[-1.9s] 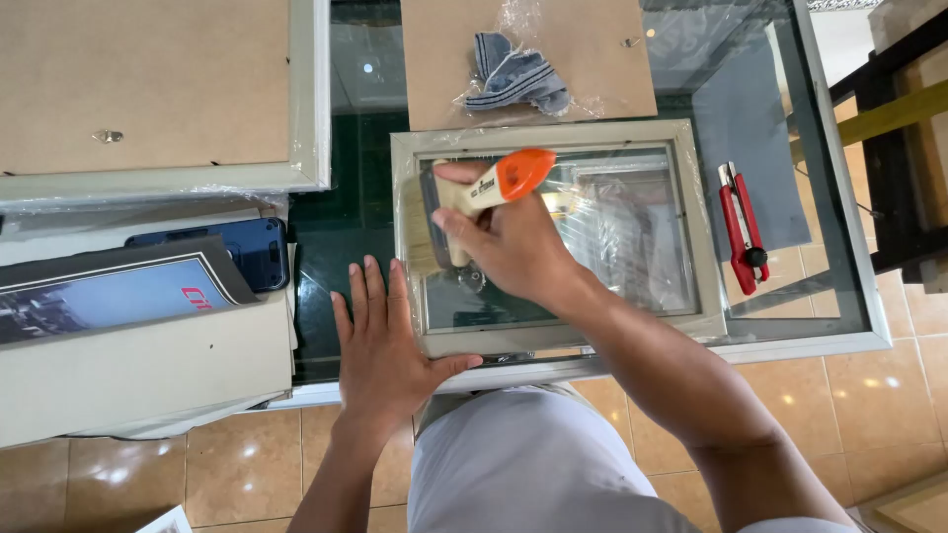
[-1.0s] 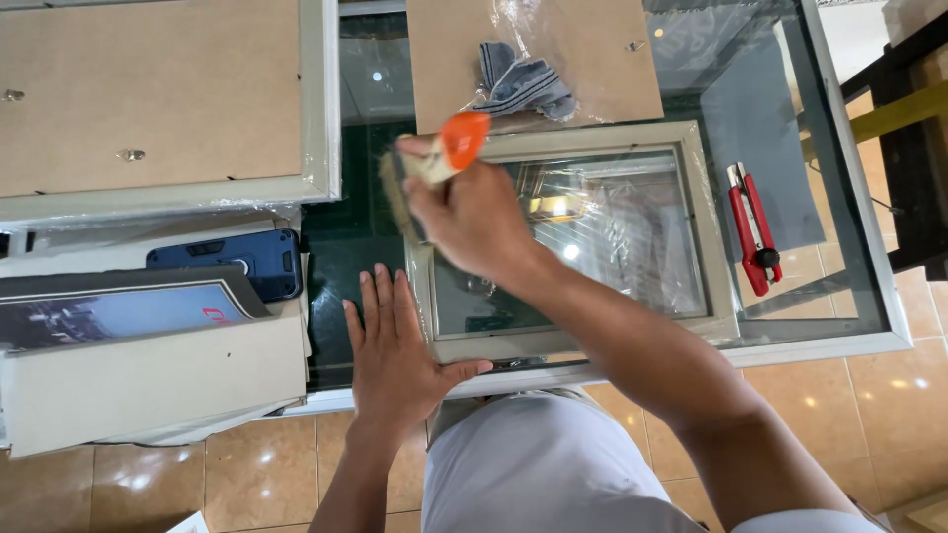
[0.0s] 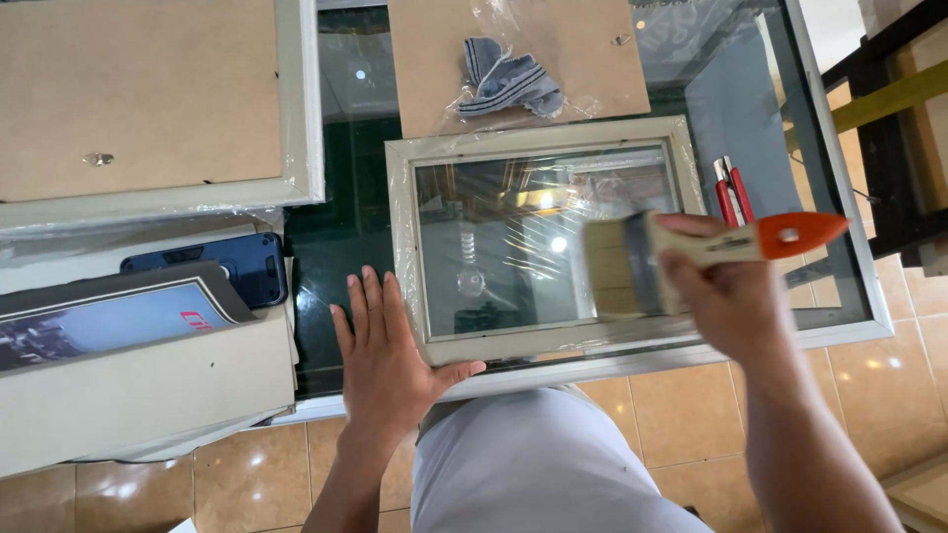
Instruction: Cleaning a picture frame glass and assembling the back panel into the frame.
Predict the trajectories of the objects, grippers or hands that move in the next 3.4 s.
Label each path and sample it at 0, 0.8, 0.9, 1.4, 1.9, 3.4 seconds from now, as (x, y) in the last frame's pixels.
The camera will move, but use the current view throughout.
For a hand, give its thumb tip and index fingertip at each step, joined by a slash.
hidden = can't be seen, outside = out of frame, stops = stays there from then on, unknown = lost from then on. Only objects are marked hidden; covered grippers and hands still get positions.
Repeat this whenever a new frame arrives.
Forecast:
wide paintbrush with orange-tipped handle: (689, 255) (587, 176) (675, 155) (714, 263) (595, 213) (744, 148)
right hand: (670, 263)/(664, 224) (571, 191)/(563, 148) (662, 167)/(658, 124) (703, 289)/(667, 265) (594, 231)/(573, 208) (735, 160)/(735, 127)

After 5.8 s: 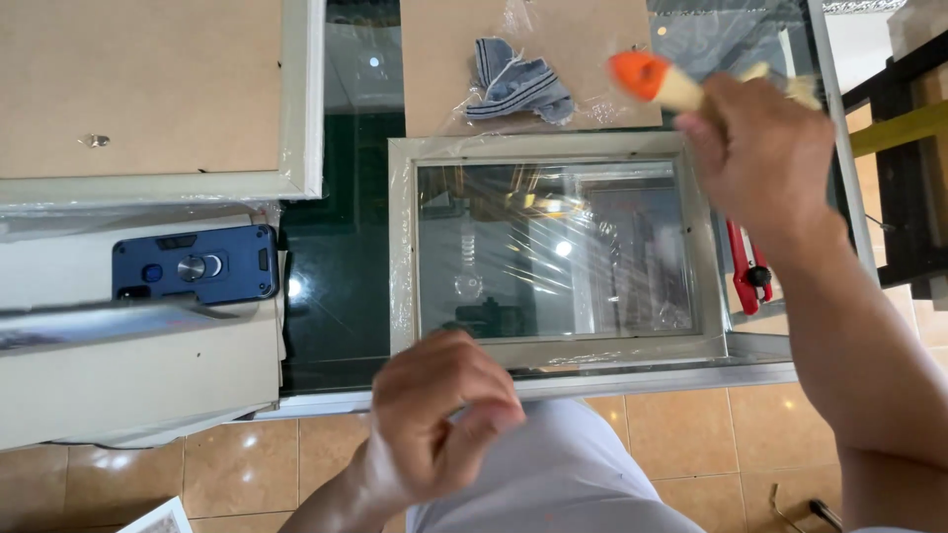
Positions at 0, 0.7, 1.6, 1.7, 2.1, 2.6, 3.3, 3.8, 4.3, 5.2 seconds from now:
wide paintbrush with orange-tipped handle: (718, 101) (617, 62) stops
blue striped cloth: (518, 86) (488, 91) (625, 161) (577, 162) (418, 182) (615, 176) (430, 178) (520, 259) (527, 264) (515, 169)
left hand: (524, 412)/(506, 427) (408, 218)/(391, 241) (396, 154)/(395, 130) (398, 154)/(401, 132) (393, 153)/(398, 129) (376, 146)/(382, 144) (404, 147)/(394, 131) (415, 159)/(407, 137) (541, 294)/(516, 225) (527, 205)/(507, 175)
right hand: (676, 105)/(711, 122) (515, 107)/(516, 69) (602, 197)/(613, 188) (559, 200)/(567, 191) (424, 222)/(420, 183) (623, 213)/(629, 191) (450, 206)/(424, 184) (527, 261)/(514, 256) (536, 265)/(529, 247) (688, 156)/(686, 151)

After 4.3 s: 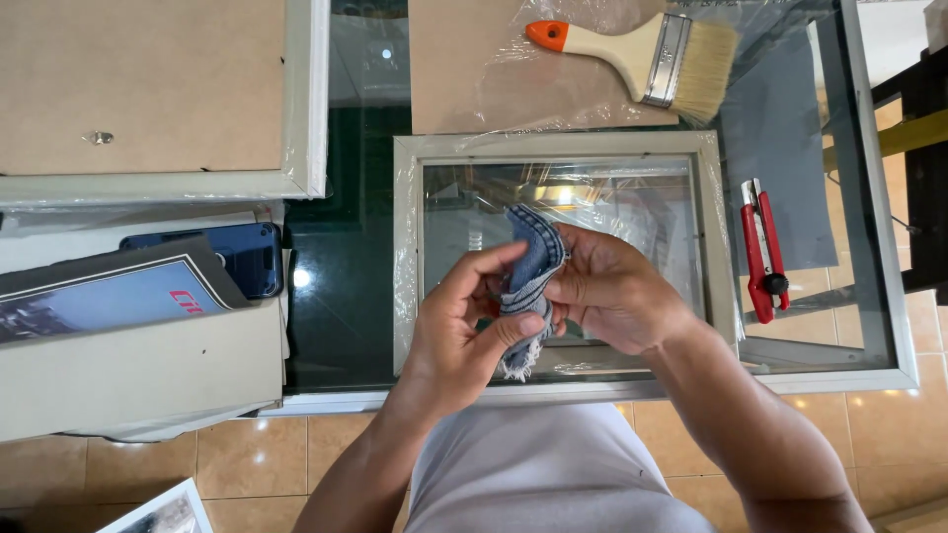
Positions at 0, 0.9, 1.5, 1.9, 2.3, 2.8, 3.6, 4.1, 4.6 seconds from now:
blue striped cloth: (530, 284) (523, 178) (680, 174) (678, 251) (655, 315) (471, 286) (553, 323) (552, 315) (570, 269)
left hand: (543, 316)/(520, 240) (536, 214)/(517, 181) (649, 196)/(663, 177) (653, 256)/(670, 252) (637, 308)/(641, 315) (433, 296)/(474, 286) (543, 355)/(543, 309) (565, 308)/(546, 291) (552, 312)/(529, 259)
right hand: (541, 283)/(534, 263) (710, 167)/(709, 162) (707, 168)/(714, 147) (706, 168)/(714, 145) (705, 164)/(712, 143) (705, 160)/(717, 132) (592, 298)/(572, 281) (579, 316)/(556, 279) (583, 283)/(607, 262)

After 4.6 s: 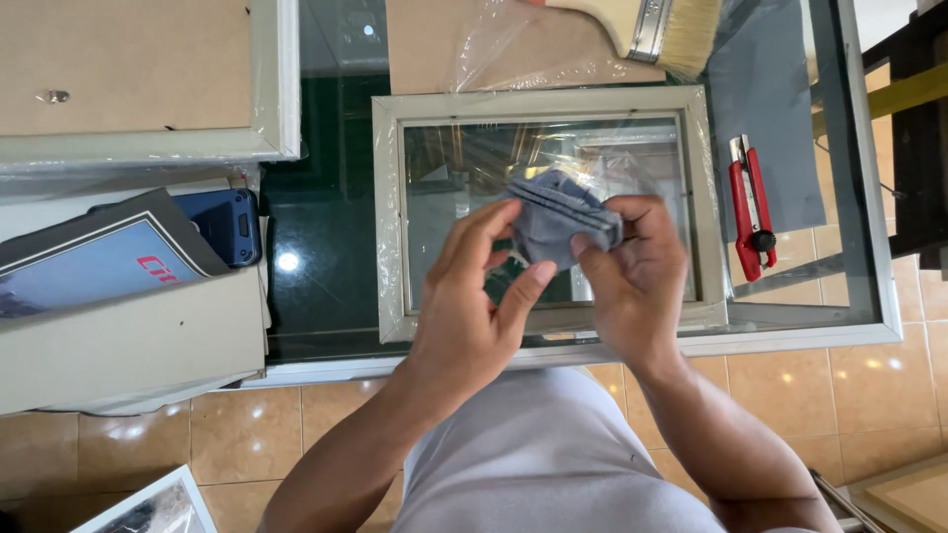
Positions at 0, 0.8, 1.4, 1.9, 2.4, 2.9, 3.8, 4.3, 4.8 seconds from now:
blue striped cloth: (558, 219) (660, 159) (557, 144) (436, 189) (678, 241) (515, 258) (513, 224) (697, 187) (455, 198)
left hand: (541, 257)/(517, 207) (422, 136)/(416, 108) (392, 124)/(399, 98) (389, 123)/(403, 99) (406, 125)/(401, 94) (407, 124)/(405, 100) stops
right hand: (573, 237)/(596, 214) (659, 177)/(681, 137) (570, 161)/(571, 147) (463, 200)/(428, 193) (679, 256)/(674, 215) (531, 281)/(511, 245) (524, 238)/(522, 220) (686, 203)/(689, 193) (465, 211)/(465, 199)

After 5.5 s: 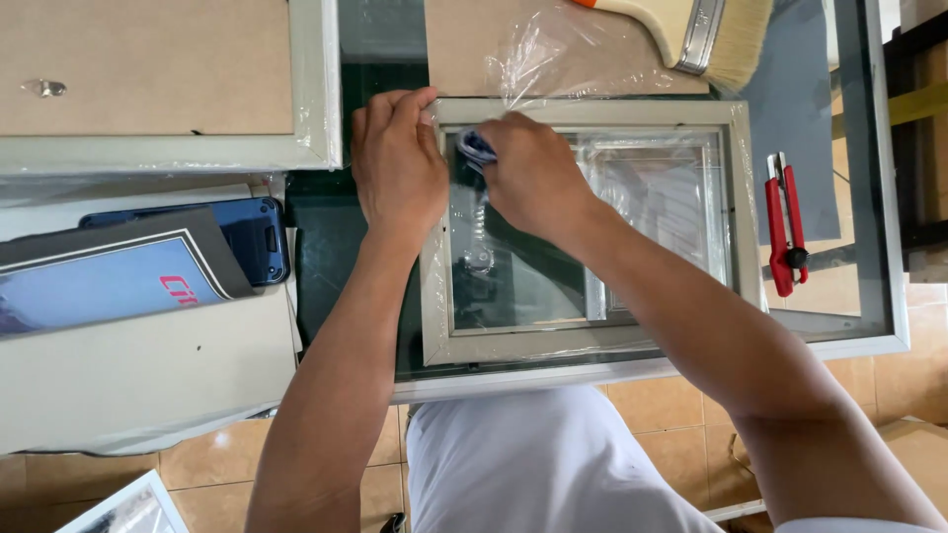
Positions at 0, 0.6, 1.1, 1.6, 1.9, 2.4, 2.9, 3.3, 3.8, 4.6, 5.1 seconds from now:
blue striped cloth: (476, 150) (493, 285) (555, 148) (679, 147) (654, 144) (447, 153) (463, 237) (600, 157) (696, 145) (681, 275) (516, 292)
left hand: (422, 128)/(435, 97) (420, 121)/(431, 95) (421, 114)/(432, 91) (430, 100)/(424, 96) (425, 103)/(427, 97) (424, 100)/(425, 98) (426, 99)/(437, 91) (429, 98)/(442, 94) (465, 108)/(453, 66) (557, 112)/(538, 80) (558, 113)/(530, 86)
right hand: (504, 172)/(491, 154) (526, 288)/(469, 266) (591, 167)/(551, 126) (711, 171)/(679, 130) (672, 169)/(644, 129) (479, 169)/(435, 144) (496, 254)/(439, 218) (617, 175)/(586, 139) (722, 170)/(680, 133) (725, 292)/(667, 263) (542, 314)/(505, 301)

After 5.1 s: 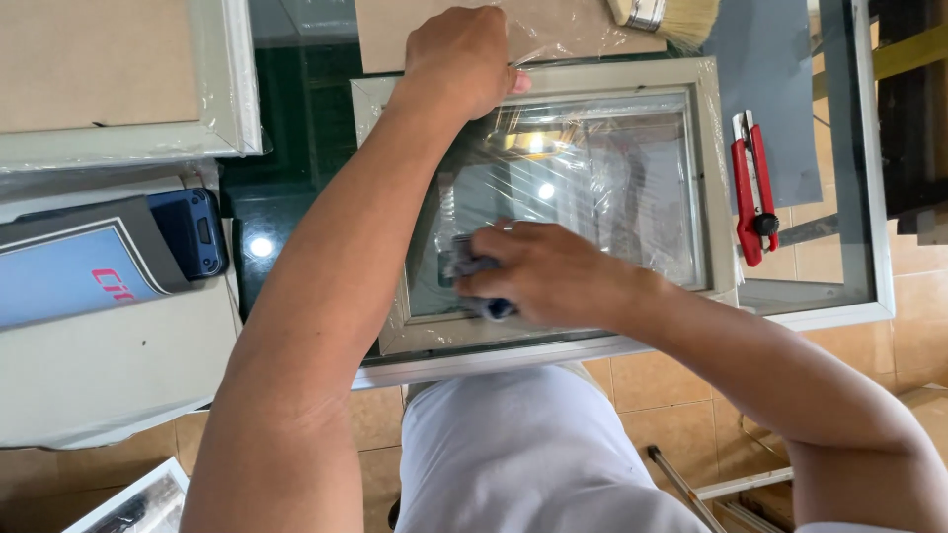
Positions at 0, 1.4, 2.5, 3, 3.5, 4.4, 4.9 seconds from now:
blue striped cloth: (477, 274) (677, 174) (454, 157) (428, 286) (583, 136) (637, 264) (576, 260)
right hand: (506, 295)/(466, 284) (712, 199)/(648, 173) (484, 164)/(453, 127) (452, 301)/(416, 274) (607, 144)/(576, 113) (676, 289)/(616, 272) (600, 286)/(556, 268)

